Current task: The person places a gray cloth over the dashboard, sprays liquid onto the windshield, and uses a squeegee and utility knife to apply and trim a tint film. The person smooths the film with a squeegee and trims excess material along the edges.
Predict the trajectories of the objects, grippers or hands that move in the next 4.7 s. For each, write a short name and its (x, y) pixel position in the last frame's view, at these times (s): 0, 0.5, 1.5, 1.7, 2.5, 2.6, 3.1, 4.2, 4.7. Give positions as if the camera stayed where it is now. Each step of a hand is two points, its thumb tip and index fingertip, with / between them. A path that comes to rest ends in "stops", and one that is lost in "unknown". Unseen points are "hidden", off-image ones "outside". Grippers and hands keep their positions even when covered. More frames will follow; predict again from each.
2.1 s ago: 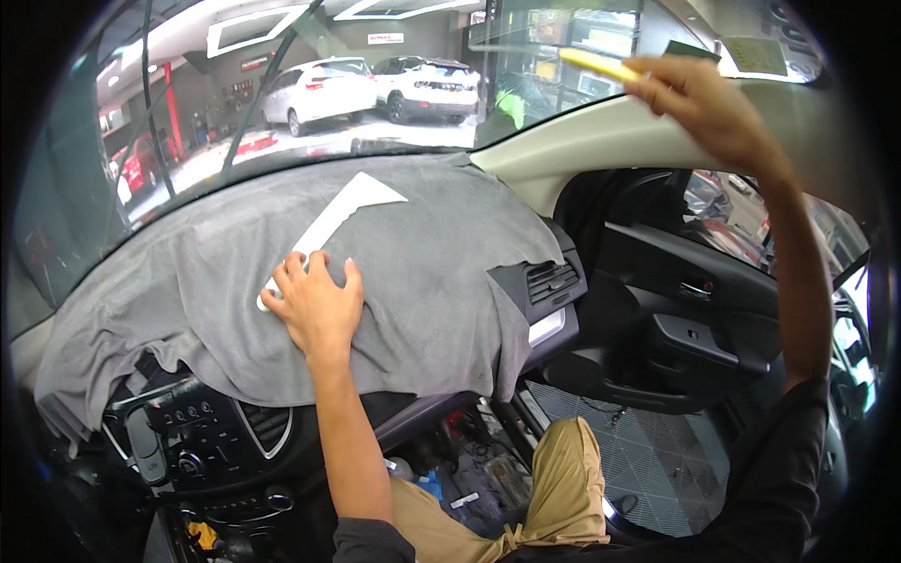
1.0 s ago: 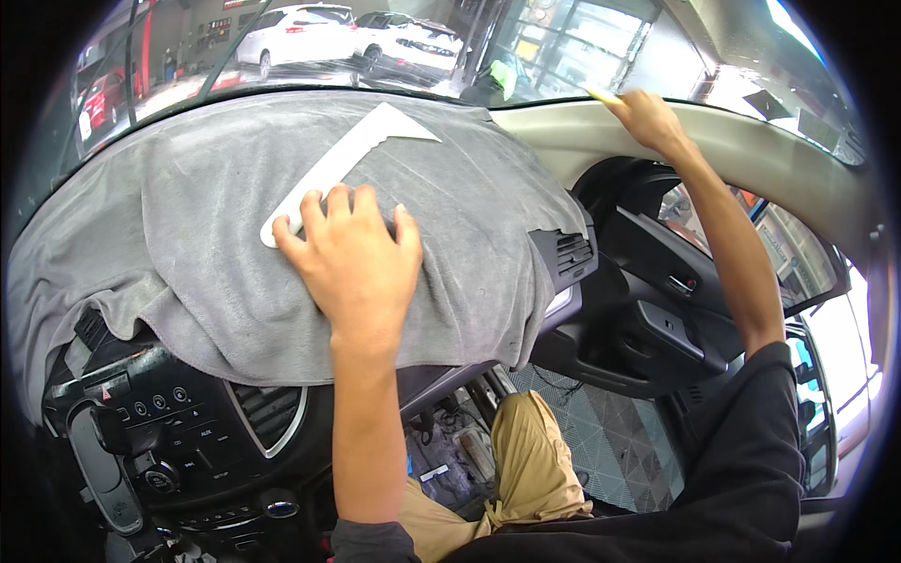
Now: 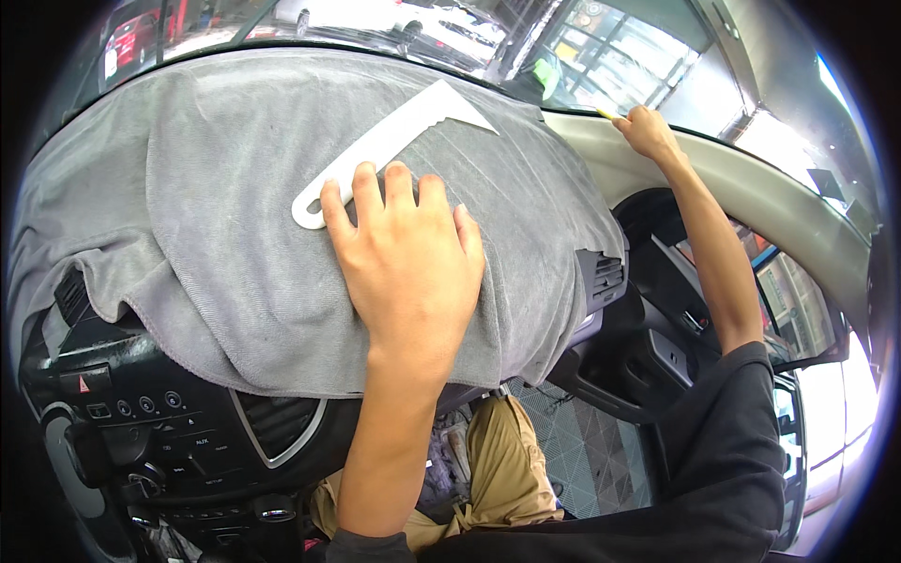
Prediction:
yellow utility knife: (604, 114) (612, 107) (725, 109) (751, 93) (864, 240) (841, 225) (781, 314) (805, 158) (776, 162)
left hand: (451, 211)/(424, 194) (445, 206)/(416, 195) (438, 202)/(406, 189) (428, 198)/(398, 183) (428, 217)/(406, 191) (430, 216)/(408, 190) (407, 214)/(386, 191) (361, 214)/(350, 205) (371, 208)/(354, 197)
right hand: (607, 110)/(626, 119) (624, 115)/(644, 121) (741, 136)/(758, 151) (771, 131)/(785, 151) (864, 244)/(867, 264) (865, 250)/(868, 269) (783, 370)/(800, 328) (800, 160)/(781, 151) (770, 164)/(756, 149)

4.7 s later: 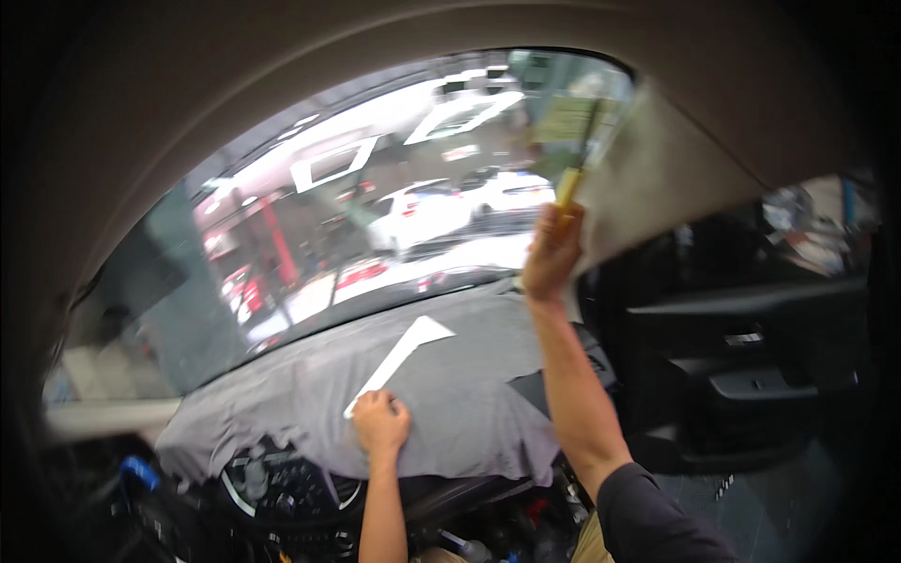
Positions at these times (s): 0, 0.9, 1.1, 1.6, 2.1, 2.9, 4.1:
yellow utility knife: (570, 180) (398, 184) (283, 218) (295, 247) (257, 286) (276, 315) (500, 425)
left hand: (397, 401)/(389, 398) (403, 401)/(397, 398) (405, 399)/(397, 396) (411, 398)/(403, 395) (417, 393)/(409, 389) (423, 391)/(412, 387) (425, 407)/(432, 404)
right hand: (550, 203)/(549, 199) (380, 211)/(363, 244) (285, 244)/(294, 268) (299, 263)/(312, 271) (256, 302)/(275, 301) (279, 323)/(303, 320) (516, 427)/(534, 441)

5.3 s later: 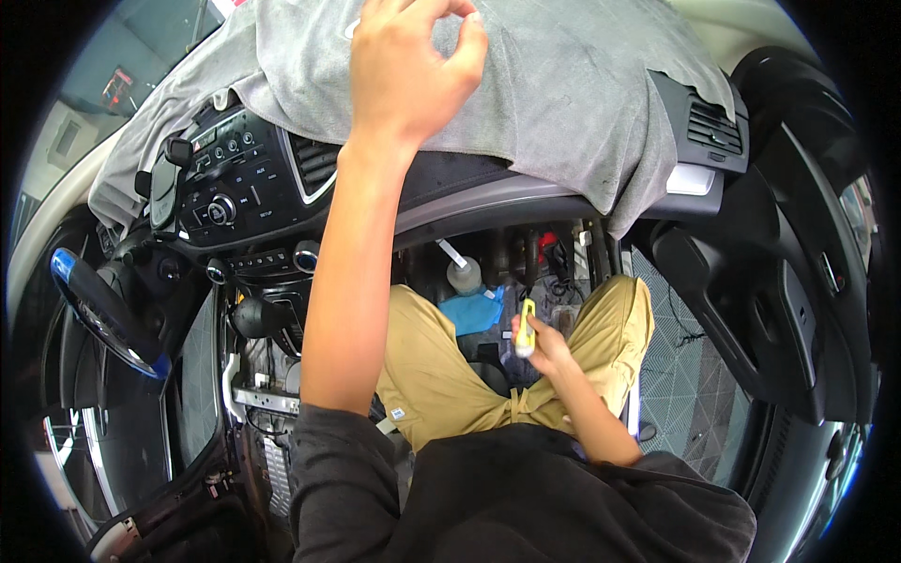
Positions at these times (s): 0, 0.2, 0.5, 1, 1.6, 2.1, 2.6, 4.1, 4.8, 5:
yellow utility knife: (525, 328) (517, 326) (494, 330) (492, 300) stops
white spray bottle: (463, 273) (463, 273) (463, 273) (463, 273) (455, 276) (486, 295) (691, 301) (799, 303) (527, 317) (532, 312)
left hand: (473, 31)/(458, 13) (485, 40)/(467, 21) (475, 51)/(456, 32) (452, 46)/(404, 16) (435, 21)/(396, 8) (439, 26)/(402, 9) (435, 30)/(400, 12) (438, 28)/(399, 5) (447, 30)/(409, 23) (444, 27)/(411, 15)
right hand: (531, 314)/(518, 316) (519, 318)/(511, 321) (489, 330)/(484, 330) (498, 321)/(502, 318) (438, 274)/(446, 250) (482, 268)/(488, 262) (780, 176)/(747, 136) unknown

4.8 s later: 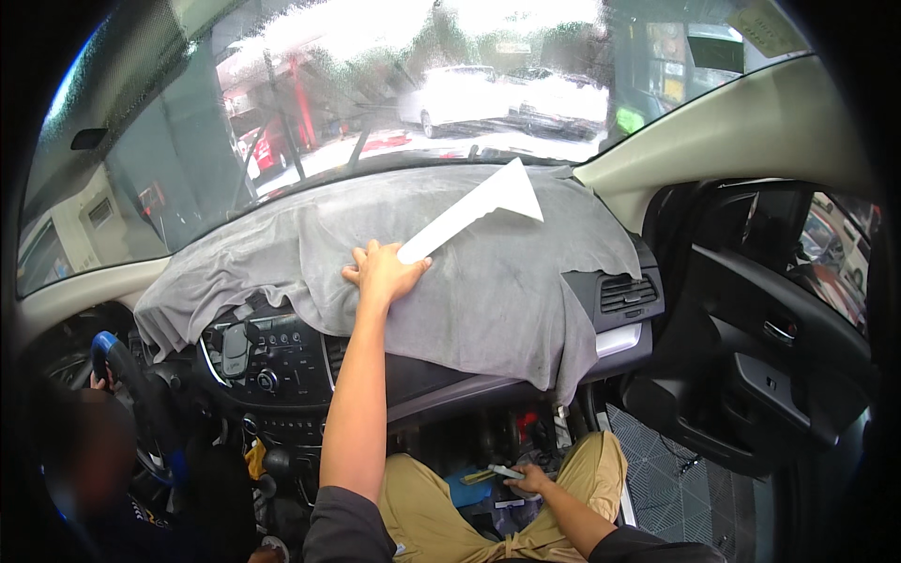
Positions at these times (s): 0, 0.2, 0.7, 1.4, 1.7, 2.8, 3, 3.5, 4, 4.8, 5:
white long-handled squeegee: (465, 213) (466, 214) (548, 285) (575, 422) (746, 328) hidden (694, 88) hidden (637, 104) (712, 25) (583, 7)
white spray bottle: (512, 483) (518, 479) (524, 462) hidden hidden hidden hidden hidden hidden hidden hidden
left hand: (426, 264)/(400, 255) (423, 263)/(401, 250) (451, 363)/(458, 333) (521, 355)/(540, 345) (552, 354)/(562, 357) (418, 270)/(408, 266) (423, 263)/(411, 263) (430, 266)/(416, 263) (425, 265)/(411, 261) (436, 264)/(421, 258) (436, 266)/(421, 260)
right hand: (502, 480)/(506, 470) (510, 493)/(517, 483) (519, 475)/(539, 452) (594, 443)/(556, 426) (770, 408)/(728, 317) (843, 164)/(826, 139) (702, 113)/(691, 90) unknown

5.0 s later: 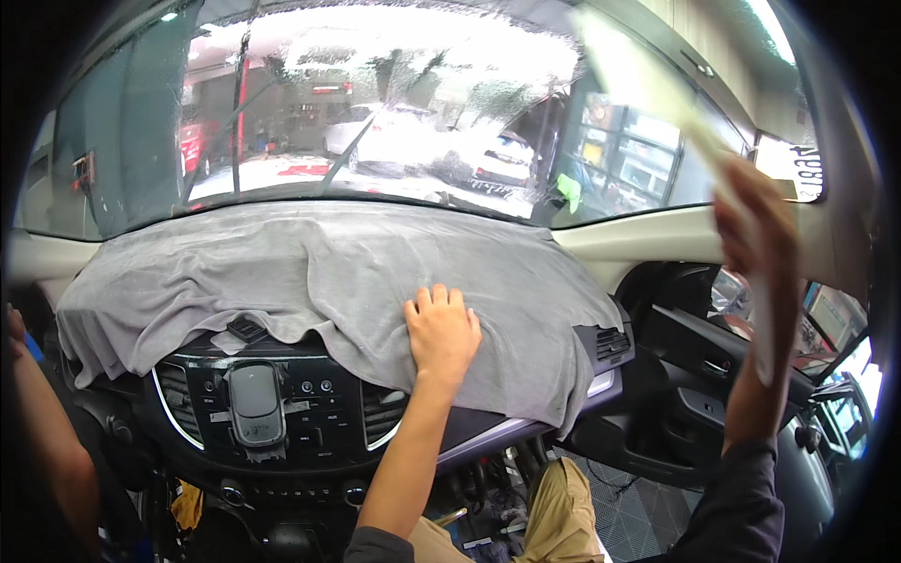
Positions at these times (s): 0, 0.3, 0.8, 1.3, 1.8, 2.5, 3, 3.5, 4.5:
white long-handled squeegee: (711, 158) (486, 195) (468, 186) (705, 98) (696, 94) (571, 68) (390, 202) (717, 327) (694, 109)
left hand: (468, 310)/(452, 303) (476, 310)/(461, 302) (491, 314)/(477, 308) (479, 309)/(466, 306) (476, 305)/(462, 303) (482, 305)/(468, 306) (485, 307)/(474, 309) (461, 311)/(448, 308) (435, 311)/(425, 308)
right hand: (704, 160)/(674, 162) (492, 200)/(497, 194) (473, 182)/(479, 182) (697, 106)/(658, 119) (695, 116)/(650, 132) (563, 64)/(529, 89) (368, 206)/(378, 199) (722, 326)/(719, 293) (762, 107)/(738, 119)

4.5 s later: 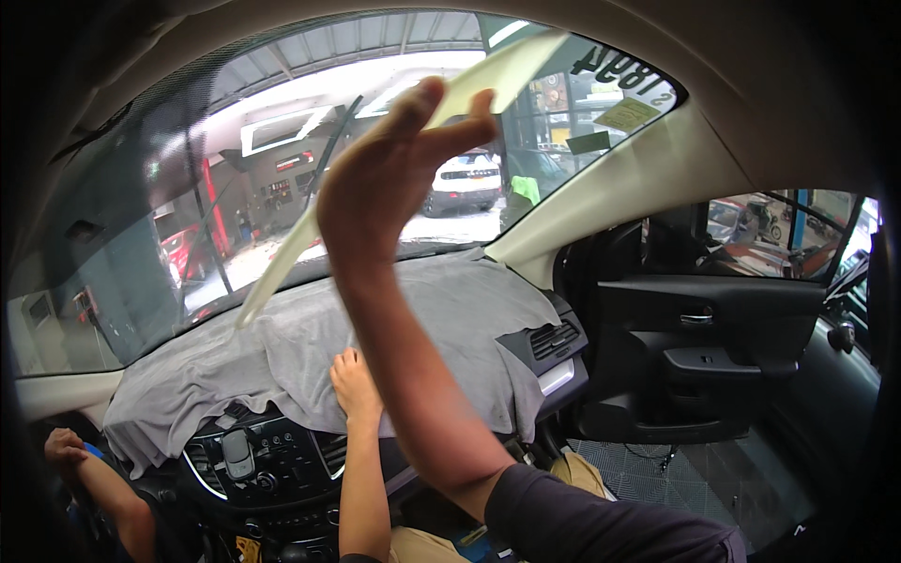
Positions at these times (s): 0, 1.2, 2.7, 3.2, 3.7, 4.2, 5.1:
white long-handled squeegee: (387, 148) (515, 437) (644, 228) (529, 250) (487, 258) (485, 265) (470, 249)
left hand: (375, 361)/(367, 361) (478, 348)/(482, 372) (445, 375)/(441, 378) (452, 387)/(446, 378) (448, 396)/(440, 384) (444, 389)/(438, 380) (445, 393)/(433, 379)
right hand: (441, 84)/(488, 93) (529, 436)/(493, 438) (651, 250)/(644, 225) (527, 258)/(532, 245) (487, 263)/(493, 263) (487, 275)/(491, 269) (474, 242)/(477, 233)

